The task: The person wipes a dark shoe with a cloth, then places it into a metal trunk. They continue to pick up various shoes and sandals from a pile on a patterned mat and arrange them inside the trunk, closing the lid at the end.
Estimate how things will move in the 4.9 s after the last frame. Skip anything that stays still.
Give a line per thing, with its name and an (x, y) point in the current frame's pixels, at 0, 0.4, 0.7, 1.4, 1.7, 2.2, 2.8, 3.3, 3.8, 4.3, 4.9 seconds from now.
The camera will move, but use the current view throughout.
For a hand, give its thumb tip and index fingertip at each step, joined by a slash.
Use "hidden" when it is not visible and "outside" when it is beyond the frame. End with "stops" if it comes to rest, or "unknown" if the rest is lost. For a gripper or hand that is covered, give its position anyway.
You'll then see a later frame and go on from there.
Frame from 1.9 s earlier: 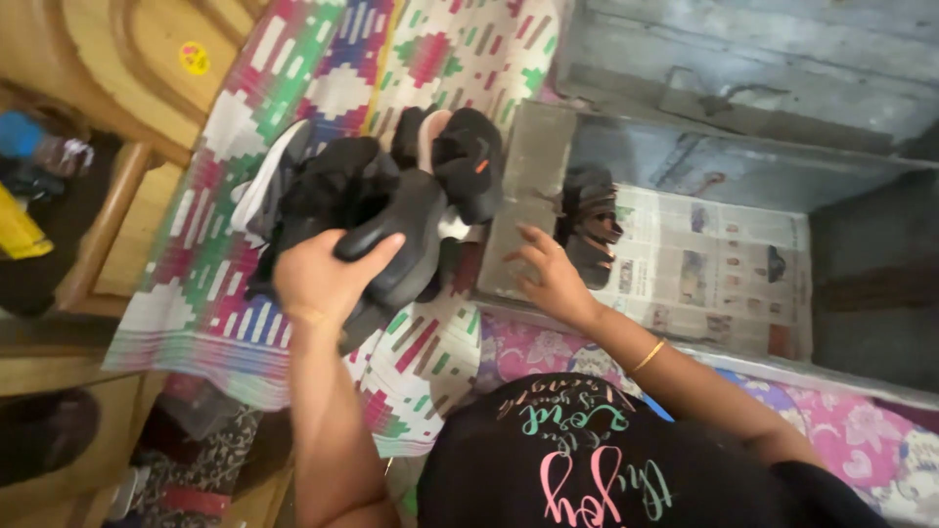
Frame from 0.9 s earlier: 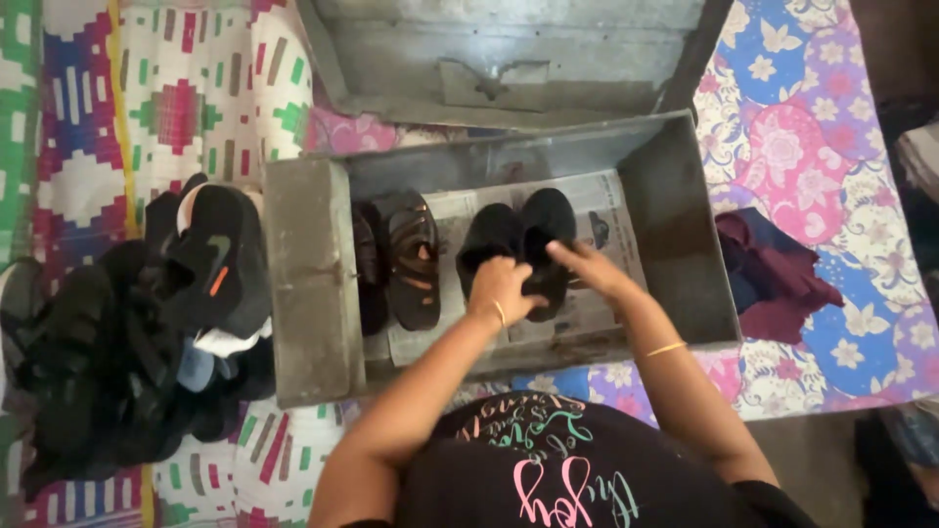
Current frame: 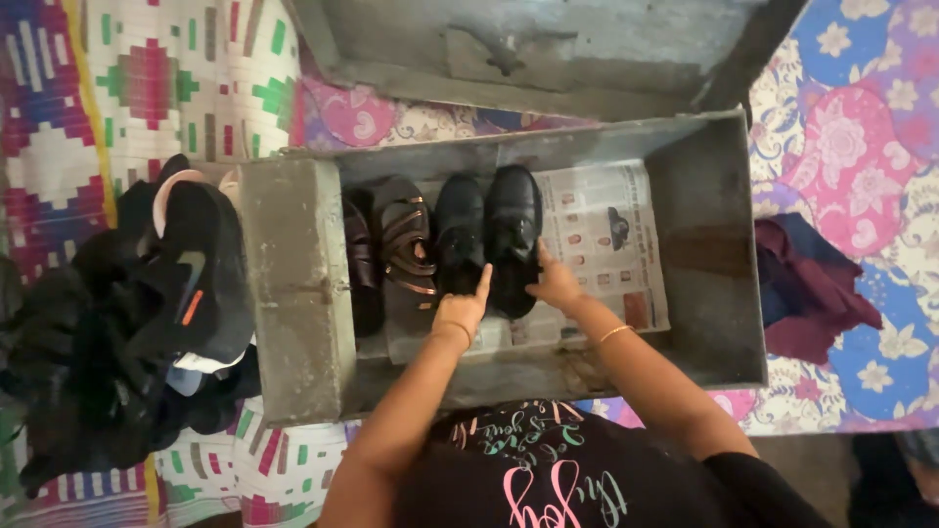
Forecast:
pair of black leather shoes: (489, 238) (489, 221) (487, 205) (498, 218) stops
black sneaker with orange mark: (198, 274) (198, 274) (198, 274) (199, 255) (202, 215) (75, 298) (87, 304) stops
white slip-on sneaker: (210, 359) (210, 359) (210, 359) (210, 359) (210, 359) (210, 359) (174, 225) (262, 239) (179, 296) (418, 259) (485, 303)
white slip-on sneaker: hidden hidden hidden hidden hidden hidden (213, 228) (294, 201) (303, 159) (446, 147) (487, 331)
left hand: (468, 310)/(485, 265) (492, 285)/(481, 234) (455, 263)/(442, 221) (304, 300)/(240, 281) (317, 289)/(258, 252) (323, 280)/(297, 254) (238, 259)/(230, 242) (287, 229)/(298, 234) (279, 287)/(284, 255) (414, 314)/(404, 271) (450, 318)/(445, 283)
right hand: (529, 289)/(542, 233) (507, 257)/(513, 208) (449, 247)/(437, 210) (281, 299)/(217, 235) (257, 267)/(248, 194) (187, 318)/(136, 272) (266, 286)/(176, 260) (333, 328)/(290, 319) (287, 408)/(219, 392) (444, 317)/(447, 213) (516, 319)/(475, 282)

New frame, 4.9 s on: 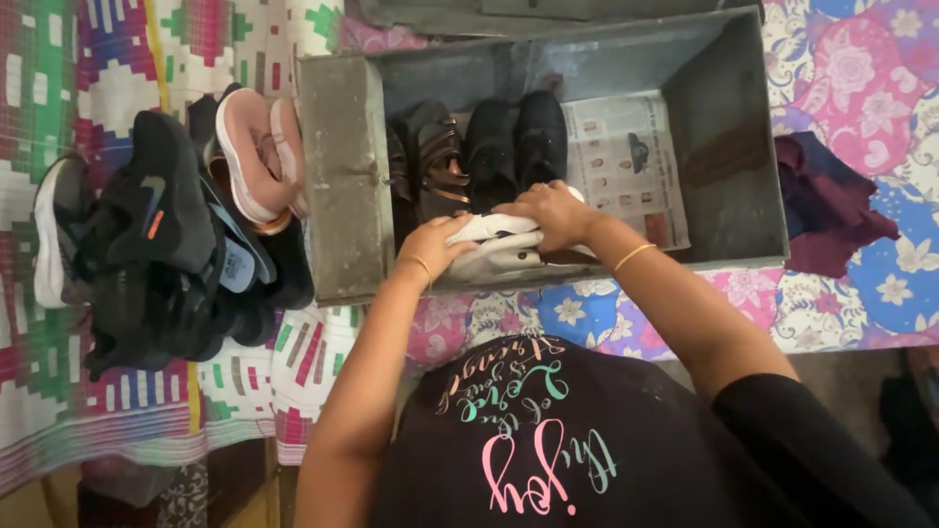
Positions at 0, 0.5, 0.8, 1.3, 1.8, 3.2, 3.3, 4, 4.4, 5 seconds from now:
black sneaker with orange mark: (164, 194) (164, 194) (164, 194) (164, 194) (164, 194) (204, 139) (228, 133) (314, 172) (318, 184) (349, 203)
white slip-on sneaker: (506, 230) (540, 254) (557, 257) (551, 266) (522, 270) (512, 253) stops
white slip-on sneaker: (506, 260) (540, 274) (566, 276) (569, 287) (547, 292) hidden hidden hidden (595, 247) (595, 247)
plain black sneaker: (288, 271) (288, 271) (288, 271) (288, 271) (288, 271) (288, 271) (288, 271) (309, 268) (258, 292) (263, 217)
left hand: (473, 249)/(469, 217) (499, 276)/(502, 253) (515, 267)/(516, 257) (507, 271)/(506, 270) (495, 261)/(493, 257) (323, 224)/(283, 208) (346, 211)/(321, 199) (333, 281)/(326, 255) (255, 313)/(256, 297) (349, 298)/(354, 299)
right hand: (534, 248)/(496, 212) (551, 270)/(517, 243) (624, 251)/(619, 226) (647, 286)/(640, 277) (605, 291)/(598, 267) (352, 261)/(308, 189) (339, 223)/(281, 177) (365, 256)/(366, 231) (363, 265)/(374, 246) (394, 282)/(385, 254)

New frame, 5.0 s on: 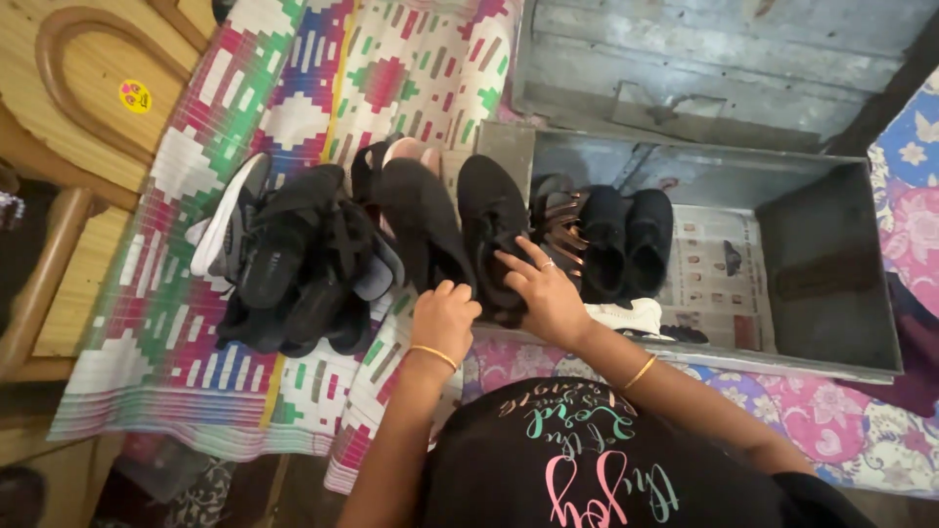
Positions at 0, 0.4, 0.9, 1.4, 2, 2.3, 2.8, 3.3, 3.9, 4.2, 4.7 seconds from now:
black sneaker with orange mark: (494, 235) (498, 239) (499, 235) (480, 217) (425, 229) (409, 231) (386, 268) stops
plain black sneaker: (425, 227) (435, 244) (436, 243) (431, 259) (427, 281) stops
black cross-strap slide sandal: (288, 238) (288, 238) (288, 238) (288, 238) (284, 247) (293, 231) (287, 223) (263, 170) (472, 233) (494, 231) (468, 272)
black cross-strap slide sandal: (330, 279) (330, 279) (330, 279) (330, 279) (330, 279) (330, 279) (330, 279) (342, 249) (568, 243) (564, 240) (485, 233)
left hand: (468, 317)/(473, 319) (488, 334)/(483, 335) (491, 331)/(488, 332) (462, 323)/(464, 323) (344, 289)/(321, 265) (339, 268)/(324, 257) (328, 264)/(318, 258) (315, 212)/(297, 218) (493, 250)/(477, 261) (486, 257)/(478, 272) (475, 262)/(455, 250)
right hand: (510, 313)/(512, 286) (510, 319)/(517, 289) (533, 308)/(519, 289) (490, 299)/(493, 279) (449, 277)/(420, 264) (440, 303)/(406, 265) (441, 313)/(424, 287) (422, 315)/(426, 258) (581, 252)/(600, 227) (581, 246)/(593, 219) (476, 293)/(523, 245)

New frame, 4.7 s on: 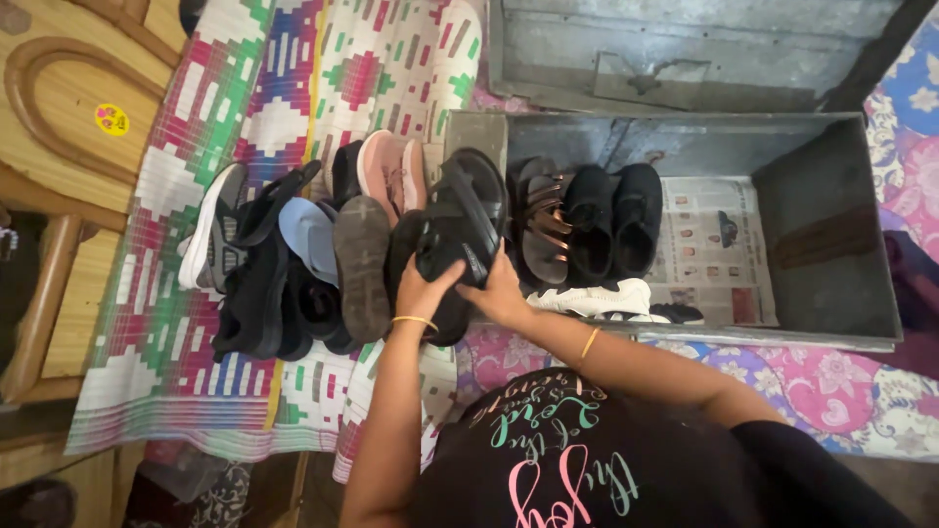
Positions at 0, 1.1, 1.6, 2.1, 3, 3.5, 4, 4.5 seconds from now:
plain black sneaker: (402, 257) (402, 257) (402, 257) (402, 257) (402, 257) (402, 257) (407, 289) (423, 288)
black lace-up sneaker: (252, 301) (252, 301) (252, 301) (252, 301) (252, 301) (252, 301) (265, 322) (232, 318)
black cross-strap slide sandal: (443, 271) (704, 271) (679, 272) (675, 272) (717, 250) stops
black cross-strap slide sandal: (464, 227) (702, 257) (676, 260) (676, 259) (719, 239) stops
left hand: (452, 259)/(435, 247) (676, 288)/(655, 244) (682, 300)/(653, 262) (678, 296)/(646, 263) (502, 269)/(489, 251) (322, 313)/(285, 319) (303, 344)/(286, 354) (276, 342)/(261, 370)
right hand: (459, 289)/(504, 237) (708, 268)/(699, 275) (667, 285)/(684, 275) (664, 282)/(697, 263) (531, 281)/(528, 248) (460, 333)/(446, 316) (399, 366)/(385, 349) (422, 357)/(426, 352)

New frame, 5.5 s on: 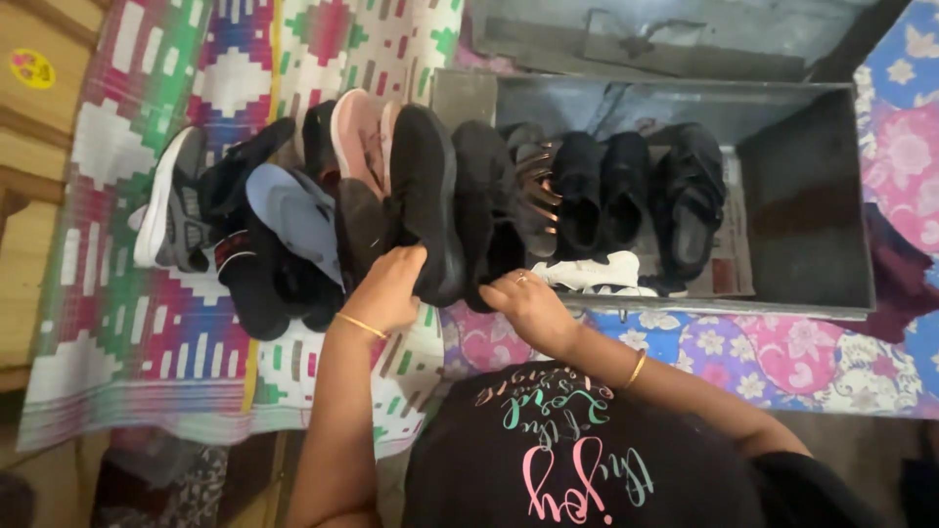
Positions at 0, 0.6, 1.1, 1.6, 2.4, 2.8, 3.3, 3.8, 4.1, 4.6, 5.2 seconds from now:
black sneaker with orange mark: (362, 235) (362, 235) (362, 235) (362, 235) (353, 304) (403, 246) (373, 200) (467, 215) (461, 224) (461, 216) (470, 205)
plain black sneaker: (489, 213) (501, 217) (489, 216) (464, 179) (392, 169) stops
black lace-up sneaker: (425, 198) (455, 180) (397, 213) (319, 210) (178, 326) (192, 324) (240, 247) (418, 234) (377, 238) (400, 243) (408, 220)
left hand: (420, 293)/(421, 260) (456, 298)/(462, 261) (448, 292)/(448, 255) (410, 289)/(405, 279) (230, 383)/(232, 383) (234, 385)/(233, 385) (281, 330)/(278, 336) (431, 326)/(438, 317) (436, 338)/(437, 332) (451, 337)/(448, 327) (466, 353)/(443, 314)
right hand: (503, 309)/(484, 290) (497, 306)/(484, 283) (487, 325)/(495, 296) (466, 268)/(472, 256) (336, 264)/(318, 258) (388, 330)/(388, 322) (422, 303)/(390, 288) (489, 322)/(480, 275) (479, 319)/(468, 273) (483, 314)/(444, 268) (481, 311)/(467, 292)

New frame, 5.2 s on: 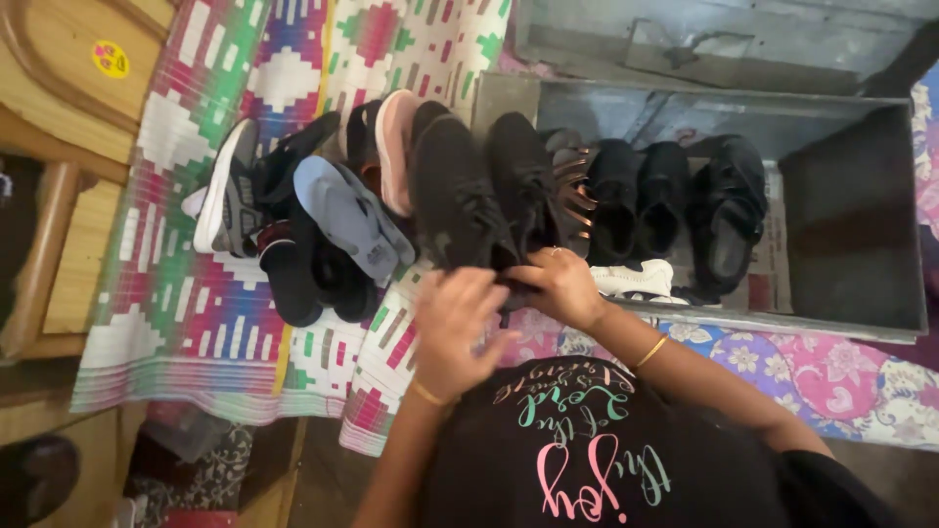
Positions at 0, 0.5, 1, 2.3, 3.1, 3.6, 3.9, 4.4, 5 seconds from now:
black sneaker with orange mark: (522, 183) (675, 258) (810, 302) (868, 192) (868, 192) (868, 192) (868, 192) hidden hidden
black lace-up sneaker: (459, 198) (572, 238) (698, 236) (711, 237) (823, 244) (823, 245) (836, 261) (825, 209) (773, 229)
left hand: (519, 328)/(498, 288) (533, 279)/(527, 249) (661, 278)/(635, 238) (697, 277)/(677, 244) (735, 286)/(757, 254) (701, 280)/(707, 266) (699, 217)/(664, 190) (718, 273)/(704, 257) (684, 276)/(684, 246)
right hand: (526, 293)/(514, 273) (605, 338)/(603, 301) (694, 351)/(708, 313) (754, 266)/(759, 257) (791, 251)/(814, 225) (772, 268)/(827, 209) (803, 290)/(778, 238) (817, 246)/(805, 210) (744, 278)/(750, 244)

